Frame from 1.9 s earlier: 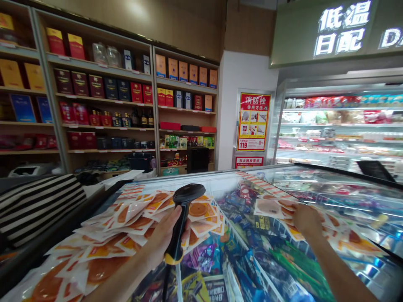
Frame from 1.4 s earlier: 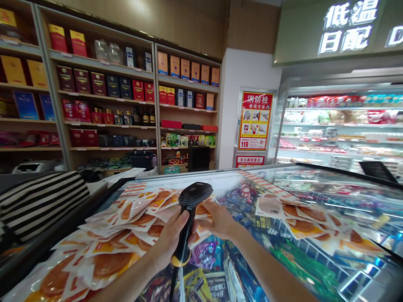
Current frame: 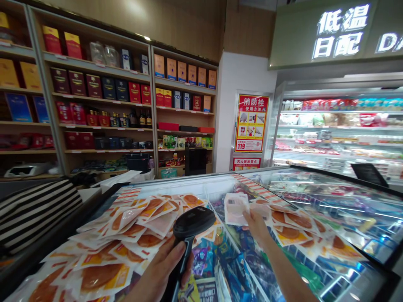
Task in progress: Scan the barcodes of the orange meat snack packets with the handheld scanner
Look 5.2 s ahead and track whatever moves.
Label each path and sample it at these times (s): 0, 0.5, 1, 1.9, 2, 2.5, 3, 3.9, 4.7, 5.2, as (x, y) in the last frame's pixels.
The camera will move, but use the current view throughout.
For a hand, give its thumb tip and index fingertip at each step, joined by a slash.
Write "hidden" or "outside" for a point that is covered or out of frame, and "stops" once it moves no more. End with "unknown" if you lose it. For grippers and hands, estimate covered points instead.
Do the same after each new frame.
black and yellow handheld barcode scanner: (185, 245) (183, 240) (189, 220) (199, 228) (203, 231) (205, 232) (194, 228) (182, 226) (177, 228) (186, 234)
orange meat snack packet: (236, 209) (259, 212) (260, 213) hidden hidden hidden hidden hidden hidden hidden
orange meat snack packet: (208, 219) (208, 219) (208, 219) (246, 207) (249, 209) (251, 210) (260, 208) stops
orange meat snack packet: hidden hidden hidden hidden hidden hidden hidden (198, 220) (230, 225) (237, 224)
orange meat snack packet: hidden hidden hidden hidden hidden hidden hidden (204, 228) (222, 232) (230, 230)
left hand: (187, 243)/(190, 262) (187, 237)/(187, 252) (192, 207)/(196, 223) (205, 219)/(206, 235) (209, 223)/(208, 240) (210, 225)/(211, 240) (201, 216)/(200, 232) (191, 212)/(188, 227) (185, 214)/(183, 229) (194, 222)/(192, 244)
right hand: (244, 213)/(239, 212) (269, 206)/(265, 199) (278, 216)/(272, 206) (252, 212)/(248, 208) (256, 212)/(251, 207) (260, 213)/(255, 209) (268, 208)/(264, 201) (226, 221)/(223, 210) (236, 224)/(242, 214) (249, 212)/(248, 208)

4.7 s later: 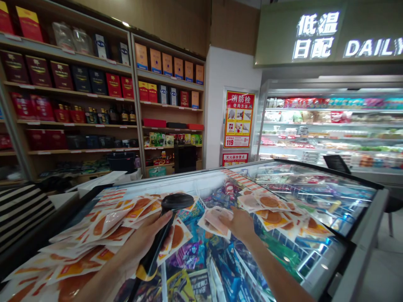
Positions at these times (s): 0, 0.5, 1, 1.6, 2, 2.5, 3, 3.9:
black and yellow handheld barcode scanner: (166, 226) (175, 231) (180, 232) (178, 232) (184, 234) (183, 233) (206, 232) (260, 228)
orange meat snack packet: (220, 218) (226, 217) (226, 211) (227, 205) (230, 204) (253, 200) (252, 201) hidden
orange meat snack packet: (212, 226) (220, 223) (208, 236) stops
left hand: (174, 212)/(173, 227) (183, 219)/(182, 240) (185, 221)/(183, 240) (184, 217)/(182, 236) (190, 224)/(189, 241) (190, 223)/(190, 240) (213, 222)/(213, 237) (201, 224)/(198, 220)
right hand: (226, 217)/(231, 207) (237, 204)/(237, 201) unknown

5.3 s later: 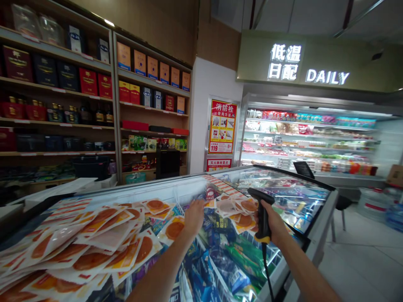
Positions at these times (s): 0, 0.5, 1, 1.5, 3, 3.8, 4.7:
black and yellow handheld barcode scanner: (263, 212) (251, 221) (239, 235) (232, 243) (263, 230) (235, 236) (237, 232)
orange meat snack packet: (208, 203) (212, 215) (212, 215) (212, 215) hidden hidden hidden
orange meat snack packet: (174, 229) (185, 231) (184, 233) (184, 207) (223, 204) (217, 213) (217, 213)
orange meat snack packet: (156, 206) (156, 206) (156, 206) (156, 206) (156, 206) (161, 211) (197, 202)
left hand: (202, 207)/(205, 208) (197, 231)/(188, 219) (188, 243)/(181, 231) (178, 208)/(183, 209) (230, 213)/(227, 203) (169, 207)/(172, 207) (186, 203)/(189, 202)
right hand: (261, 202)/(259, 211) (249, 209)/(246, 217) (238, 221)/(232, 227) (231, 226)/(225, 232) (261, 216)/(259, 226) (235, 220)/(229, 226) (236, 214)/(231, 223)

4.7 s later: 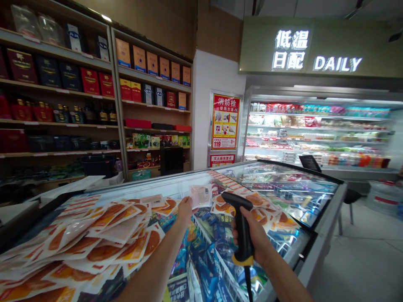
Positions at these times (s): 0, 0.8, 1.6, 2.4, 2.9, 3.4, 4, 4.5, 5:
black and yellow handheld barcode scanner: (242, 225) (279, 209) (253, 216) (249, 222) (251, 225) (250, 226) (238, 236) (274, 217) (295, 221)
orange meat snack packet: (201, 196) hidden (224, 202) hidden hidden hidden hidden hidden hidden
orange meat snack packet: (152, 200) (152, 200) (153, 201) (176, 209) (176, 211) (175, 206) (185, 189) (214, 185) (238, 198)
right hand: (241, 208)/(236, 216) (274, 198)/(274, 205) (249, 203)/(249, 213) (245, 207)/(245, 217) (248, 211)/(246, 222) (247, 210)/(244, 221) (237, 214)/(230, 225) (271, 202)/(269, 212) (292, 206)/(289, 216)

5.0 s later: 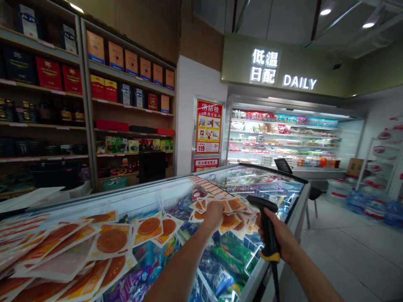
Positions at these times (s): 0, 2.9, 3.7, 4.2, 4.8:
black and yellow handheld barcode scanner: (267, 225) (252, 220) (221, 236) (209, 241) (195, 231)
orange meat snack packet: (149, 227) (213, 205) hidden hidden hidden
orange meat snack packet: (167, 228) (167, 228) (167, 225) (169, 215) (174, 213)
left hand: (221, 212)/(226, 212) (216, 208)/(220, 199) (171, 227)/(173, 230) (159, 211)/(162, 209) (165, 207)/(167, 206)
right hand: (264, 210)/(262, 219) (249, 205)/(247, 215) (219, 218)/(217, 231) (209, 221)/(205, 233) (194, 212)/(191, 223)

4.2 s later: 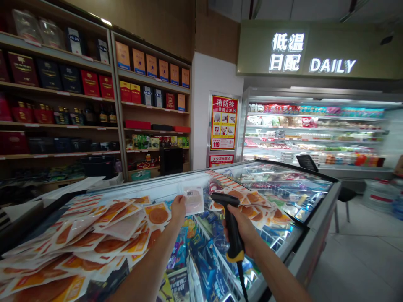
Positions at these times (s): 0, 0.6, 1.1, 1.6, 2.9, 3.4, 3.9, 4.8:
black and yellow handheld barcode scanner: (230, 223) (218, 215) (240, 205) (270, 205) (224, 222) (222, 223) (231, 210) (264, 208)
orange meat snack packet: (193, 201) (197, 200) (197, 188) (224, 194) hidden hidden hidden hidden
orange meat snack packet: (158, 216) (158, 216) (158, 216) (158, 216) (174, 200) (187, 192) (186, 187) (209, 199)
left hand: (184, 198)/(186, 196) (189, 194)/(190, 194) (193, 185)/(196, 184) (230, 196)/(236, 196) (167, 197)/(171, 197) (180, 194)/(181, 191) (181, 190)/(184, 187) (204, 204)/(205, 194)
right hand: (230, 206)/(226, 217) (217, 199)/(213, 208) (237, 192)/(237, 200) (266, 194)/(265, 204) (221, 207)/(219, 217) (221, 206)/(218, 217) (228, 197)/(228, 206) (259, 197)/(261, 204)

